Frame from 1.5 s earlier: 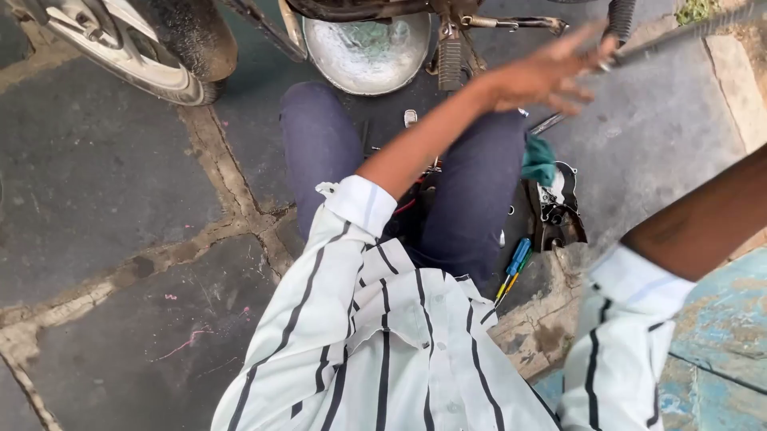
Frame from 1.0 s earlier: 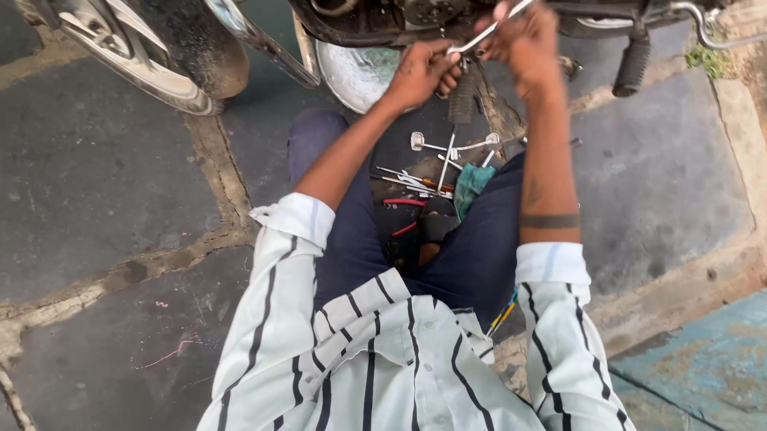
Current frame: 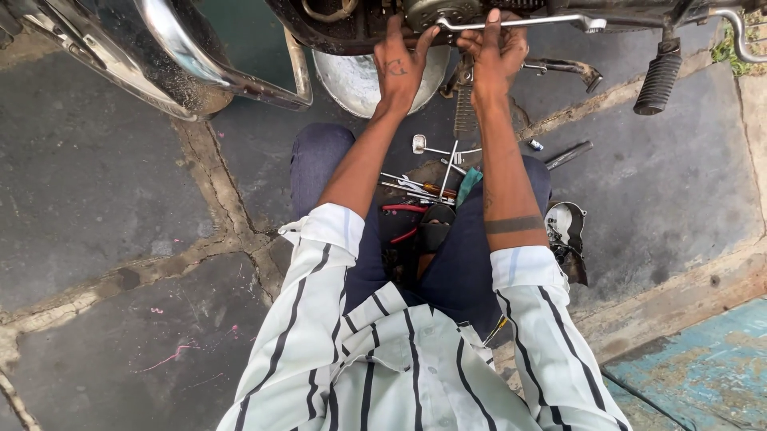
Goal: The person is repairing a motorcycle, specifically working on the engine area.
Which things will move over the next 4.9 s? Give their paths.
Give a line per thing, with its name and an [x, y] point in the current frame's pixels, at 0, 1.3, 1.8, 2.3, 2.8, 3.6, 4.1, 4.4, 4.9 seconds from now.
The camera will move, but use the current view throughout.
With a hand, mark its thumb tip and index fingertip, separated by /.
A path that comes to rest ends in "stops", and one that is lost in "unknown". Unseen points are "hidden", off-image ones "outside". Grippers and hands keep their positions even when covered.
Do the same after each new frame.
long silver ring spanner: [521, 23] [503, 19] [476, 16] [468, 8] [473, 10] [498, 16] [480, 12] [485, 11] [468, 16]
left hand: [435, 30]/[408, 16] outside/[430, 25] outside/[418, 38] [431, 14]/[386, 9] [467, 24]/outside [480, 29]/[394, 5] [465, 31]/[389, 12] [467, 32]/[394, 12] [464, 29]/[388, 8]
right hand: [495, 11]/[489, 13] [513, 3]/[532, 3] outside/[500, 12] outside outside outside outside outside [665, 3]/outside

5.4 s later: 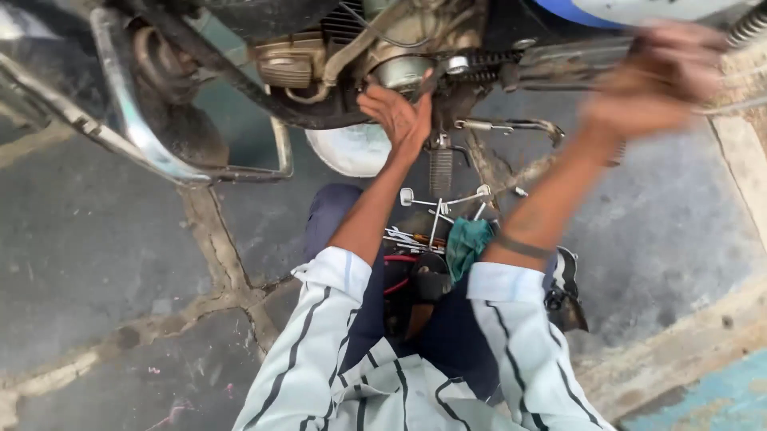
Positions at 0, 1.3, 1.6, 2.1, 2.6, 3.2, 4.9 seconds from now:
long silver ring spanner: [436, 75] [508, 89] [553, 124] [518, 133] [482, 176] [475, 199] [498, 173]
left hand: [425, 102]/[375, 91] [419, 112]/[385, 82] [416, 113]/[395, 93] [424, 108]/[408, 95] [421, 99]/[406, 94] [466, 150]/[454, 107] unknown
right hand: [689, 66]/[662, 68] [497, 84]/[493, 86] [547, 110]/[538, 118] [508, 136]/[503, 140] [475, 183]/[478, 195] [471, 211]/[472, 215] [441, 198]/[442, 190]

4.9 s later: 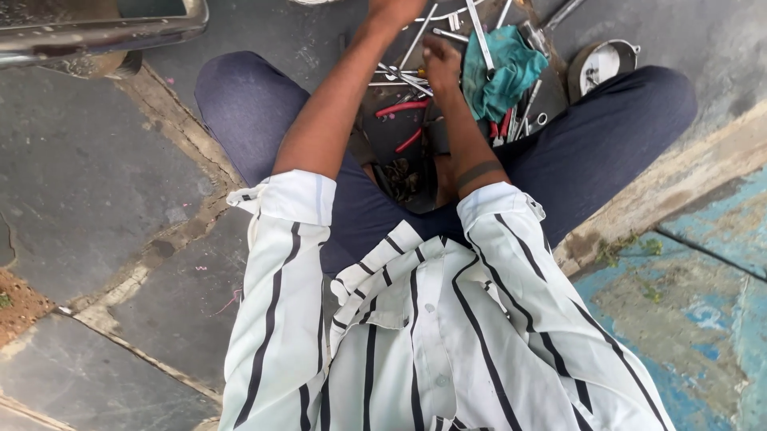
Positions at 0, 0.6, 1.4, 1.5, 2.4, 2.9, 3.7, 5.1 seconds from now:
blue T-handle socket wrench: hidden [509, 159] [593, 95] [611, 68] outside outside outside outside
right hand: [423, 56]/[422, 42] [548, 131]/[552, 122] [592, 139]/[575, 129] [677, 141]/[617, 97] outside outside outside outside

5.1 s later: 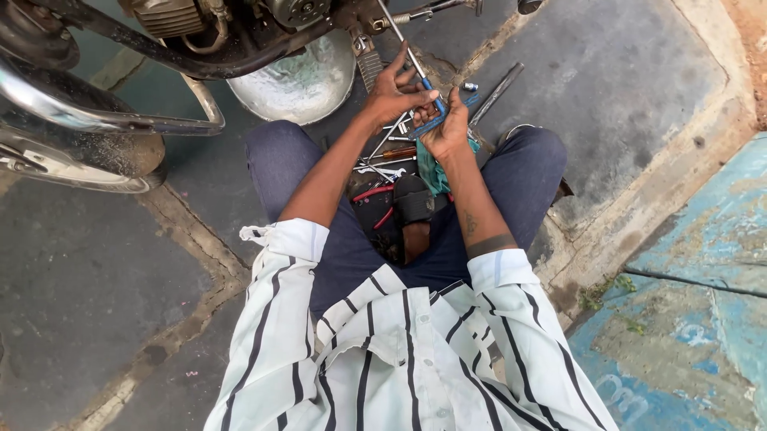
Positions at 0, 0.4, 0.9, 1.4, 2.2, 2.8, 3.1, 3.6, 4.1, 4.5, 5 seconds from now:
blue T-handle socket wrench: [413, 60] [396, 47] [388, 46] [393, 48] [390, 54] [402, 46] [396, 49] [397, 46] [393, 42] [384, 35] [388, 43]
left hand: [435, 100]/[404, 41] [427, 108]/[396, 46] [421, 127]/[417, 115] [433, 125]/[425, 119] [425, 121]/[417, 118] [452, 117]/[446, 109] [442, 120]/[435, 107] [432, 90]/[440, 111] [430, 87]/[438, 109] [419, 63]/[424, 81] [429, 104]/[393, 58]
right hand: [461, 86]/[421, 87] [448, 88]/[412, 92] [457, 58]/[451, 77] [477, 35]/[463, 57] [463, 43]/[449, 57] [490, 34]/[464, 50] [482, 38]/[455, 49] [502, 40]/[481, 48] [531, 46]/[519, 47] [525, 35]/[503, 42] [491, 41]/[465, 57]

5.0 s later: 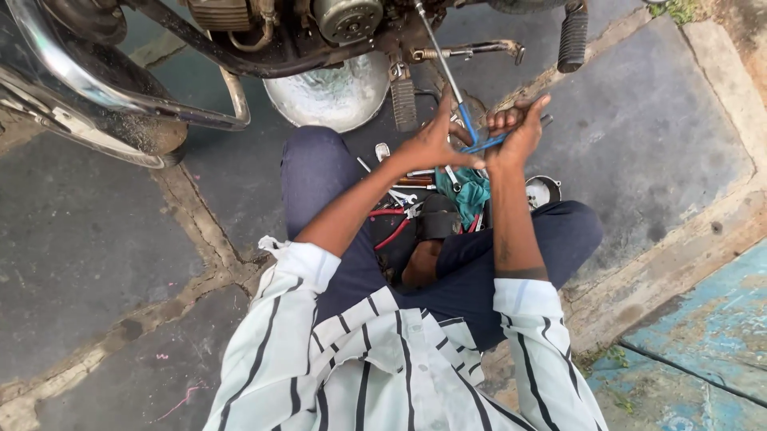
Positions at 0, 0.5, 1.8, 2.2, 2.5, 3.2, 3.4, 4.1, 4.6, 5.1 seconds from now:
blue T-handle socket wrench: [449, 79] [444, 64] [436, 75] [447, 75] [447, 77] [451, 80] [445, 80] [440, 58] [442, 56] [443, 71]
left hand: [478, 146]/[450, 93] [473, 154]/[484, 129] [447, 134]/[460, 114] [454, 129]/[469, 110] [447, 127]/[466, 100] [454, 123]/[475, 95] [465, 166]/[485, 112] [466, 154]/[478, 126] [474, 153]/[480, 124] [474, 124]/[483, 119]
right hand: [551, 98]/[520, 107] [550, 158]/[543, 151] [456, 152]/[457, 134] [461, 144]/[466, 131] [462, 141]/[465, 129] [472, 133]/[468, 126] [471, 140]/[468, 139] [565, 133]/[561, 124] [524, 131]/[516, 140] [468, 154]/[481, 145]

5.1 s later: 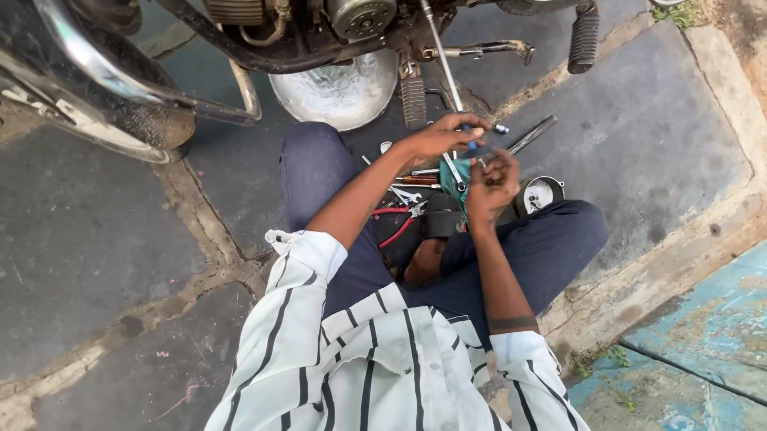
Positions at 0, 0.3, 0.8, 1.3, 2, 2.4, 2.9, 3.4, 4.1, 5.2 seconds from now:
blue T-handle socket wrench: [449, 79] [443, 79] [452, 80] [451, 84] [447, 87] [442, 92] [438, 98] [456, 127] [474, 135] [463, 93]
left hand: [478, 132]/[487, 127] [477, 130]/[484, 117] [484, 131]/[491, 108] [478, 112]/[486, 87] [475, 104]/[464, 73] [459, 111]/[458, 106] [451, 120]/[454, 109] [406, 60]/[414, 54] [398, 70]/[405, 75] [459, 101]/[459, 99]
right hand: [471, 161]/[485, 153] [451, 173]/[446, 166] [468, 181]/[476, 176] [482, 169]/[465, 173] [478, 164]/[486, 161] [433, 197]/[435, 196] [446, 177]/[460, 159] [504, 179]/[499, 178] [533, 177]/[527, 170] [484, 151]/[477, 158]

